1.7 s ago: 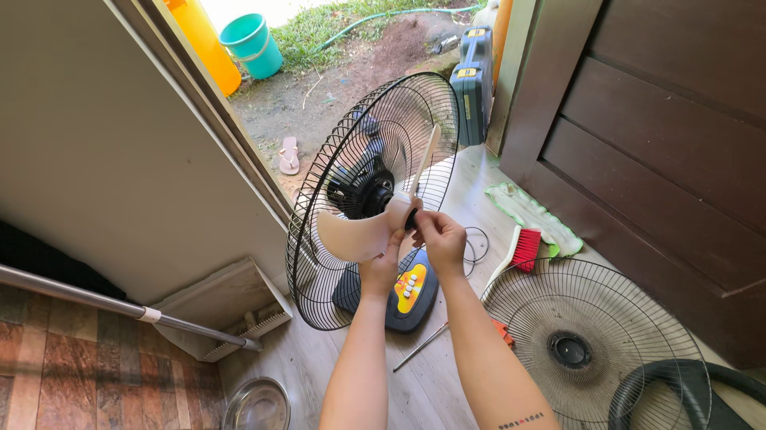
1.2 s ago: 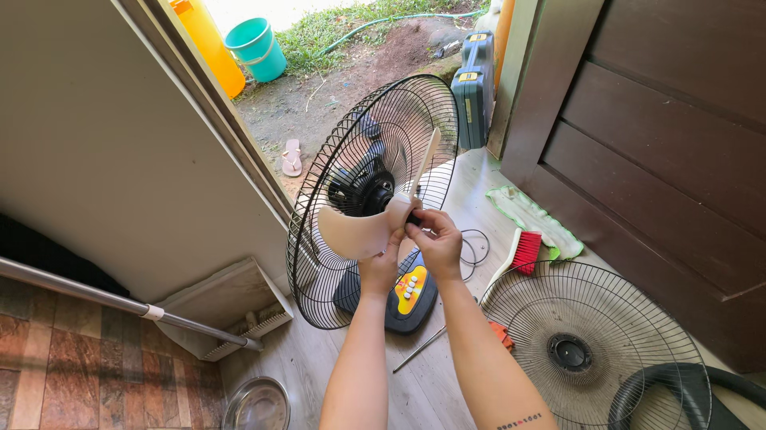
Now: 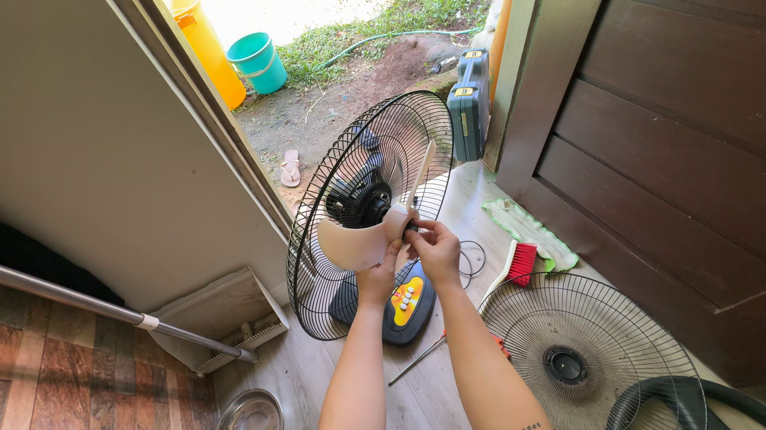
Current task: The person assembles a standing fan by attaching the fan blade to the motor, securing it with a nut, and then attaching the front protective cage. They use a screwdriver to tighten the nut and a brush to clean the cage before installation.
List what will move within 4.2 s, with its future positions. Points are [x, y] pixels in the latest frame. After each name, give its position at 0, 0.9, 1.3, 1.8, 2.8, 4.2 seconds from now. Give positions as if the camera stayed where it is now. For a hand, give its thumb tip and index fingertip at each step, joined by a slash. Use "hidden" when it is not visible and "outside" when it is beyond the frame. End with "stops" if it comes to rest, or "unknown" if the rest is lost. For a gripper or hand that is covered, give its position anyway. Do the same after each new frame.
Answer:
left hand: [398, 243]/[396, 239] [398, 243]/[394, 238] [396, 242]/[392, 237] [398, 245]/[392, 239] [398, 246]/[394, 241] [508, 416]/[484, 402]
right hand: [411, 235]/[415, 227] [409, 229]/[424, 212] [411, 227]/[413, 226] [408, 230]/[413, 230] [408, 230]/[412, 232] [596, 370]/[604, 360]

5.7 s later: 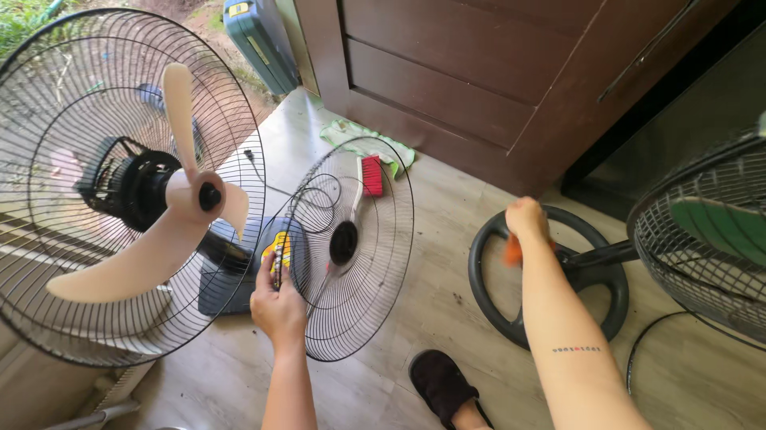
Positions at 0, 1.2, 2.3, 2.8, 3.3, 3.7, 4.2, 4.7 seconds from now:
round wire front fan cage: [346, 244] [271, 176] [328, 225] [359, 269] [354, 294] [348, 264] [388, 264] [337, 235]
orange cloth: [513, 250] [509, 285] stops
red-bristled hand brush: [369, 179] [357, 183] [334, 199] [382, 231] [398, 201] [391, 212] [388, 195] [322, 330]
left hand: [284, 267]/[270, 255] [248, 238]/[222, 222] [276, 313]/[237, 286] [269, 353]/[242, 315] [243, 374]/[225, 325] [265, 352]/[237, 312] [296, 345]/[271, 302] [274, 352]/[227, 316]
right hand: [508, 209]/[509, 208] [376, 227]/[379, 210] [388, 237]/[396, 236] [418, 247]/[430, 238] [435, 241]/[450, 239] [418, 248]/[428, 245] [415, 244]/[426, 242] [400, 305]/[413, 294]

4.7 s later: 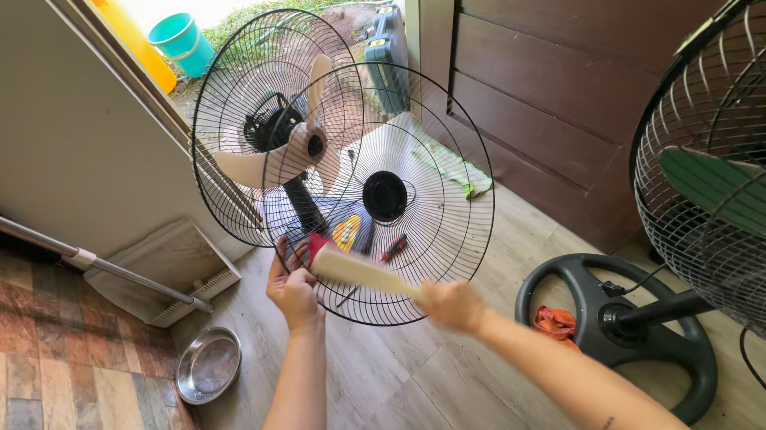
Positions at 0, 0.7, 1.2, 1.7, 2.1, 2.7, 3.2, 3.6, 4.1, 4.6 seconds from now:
round wire front fan cage: [384, 196] [394, 178] [392, 165] [399, 169] [384, 159] [388, 181] [394, 195] [377, 175] [375, 179] [368, 157]
red-bristled hand brush: [349, 266] [399, 289] [453, 199] [413, 228] [381, 269] [477, 191] [409, 264] [394, 296] [364, 266] [418, 223]
left hand: [309, 274]/[285, 235] [324, 259]/[297, 220] [323, 257]/[295, 218] [327, 257]/[298, 216] [318, 255]/[290, 215] [312, 263]/[287, 221] [294, 260]/[282, 215] [288, 260]/[264, 213] [308, 252]/[276, 219] [299, 255]/[264, 220]
right hand: [426, 289]/[441, 284] [472, 292]/[485, 285] [480, 260]/[491, 256] [465, 263]/[480, 256] [452, 295]/[462, 283] [492, 254]/[503, 253] [469, 288]/[487, 280] [459, 307]/[476, 297] [432, 298]/[443, 291] [458, 269]/[478, 272]

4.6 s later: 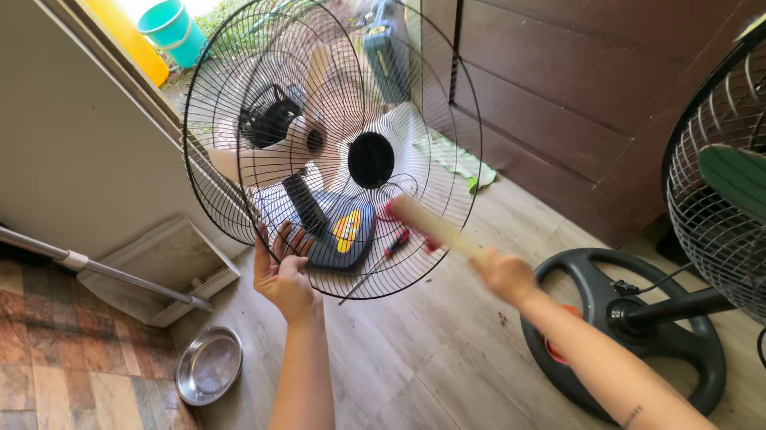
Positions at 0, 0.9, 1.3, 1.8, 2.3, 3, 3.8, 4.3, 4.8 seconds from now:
round wire front fan cage: [370, 159] [371, 185] [435, 210] [351, 176] [377, 189] [356, 190] [431, 260] [414, 271] [394, 287]
red-bristled hand brush: [421, 223] [454, 215] [411, 136] [451, 194] [349, 297] [471, 267] [458, 279] stops
left hand: [301, 262]/[263, 227] [290, 273]/[258, 229] [335, 278]/[318, 233] [260, 283]/[225, 233] [278, 283]/[248, 240] [256, 288]/[222, 239] [300, 278]/[334, 282] [282, 276]/[306, 306] [263, 280]/[278, 301]
right hand: [464, 271]/[484, 274] [495, 250]/[514, 250] [428, 220]/[435, 222] [504, 230]/[523, 228] [430, 318]/[436, 308] [489, 298]/[501, 291] [523, 235]/[559, 159] [499, 245]/[518, 205] [481, 275]/[488, 236]

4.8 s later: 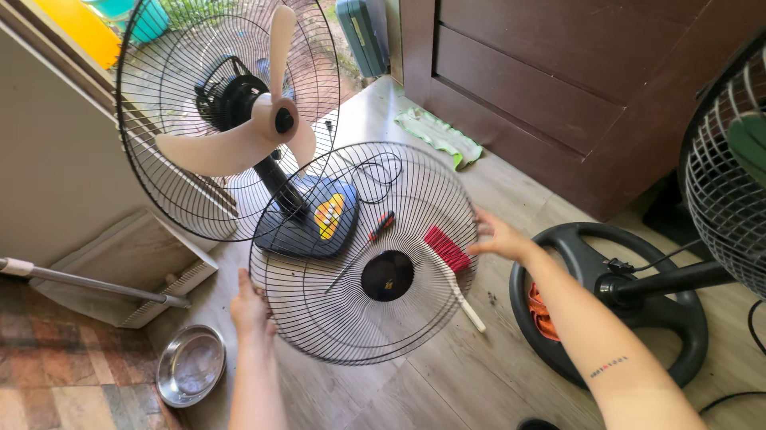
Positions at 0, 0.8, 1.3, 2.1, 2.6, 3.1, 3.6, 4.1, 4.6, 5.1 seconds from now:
round wire front fan cage: [383, 270] [354, 264] [372, 263] [392, 241] [408, 240] [403, 223] [504, 232] [576, 254] [600, 245] [575, 253]
orange cloth: [542, 314] [542, 314] [542, 314] [542, 314] [542, 314] [542, 314] [577, 291] [649, 296] stops
red-bristled hand brush: [445, 254] [434, 211] [345, 286] [432, 182] [434, 152] [488, 233] [461, 214] stops
thin black cage rim band: hidden hidden hidden hidden hidden [741, 382] [741, 382] [741, 382] [741, 382] outside
left hand: [242, 272]/[261, 293] [234, 267]/[251, 295] [257, 264]/[272, 294] [285, 255]/[303, 274] [304, 244]/[319, 268] [298, 232]/[315, 250] [384, 222]/[396, 245] [469, 225]/[479, 248] [483, 218]/[490, 241] [473, 218]/[480, 240]
right hand: [471, 253]/[477, 212] [457, 251]/[466, 249] [399, 304]/[409, 295] [445, 213]/[458, 224] [457, 195]/[457, 195] [475, 267]/[494, 256] [548, 288]/[553, 277] [685, 250]/[709, 253] [712, 273]/[746, 271] outside

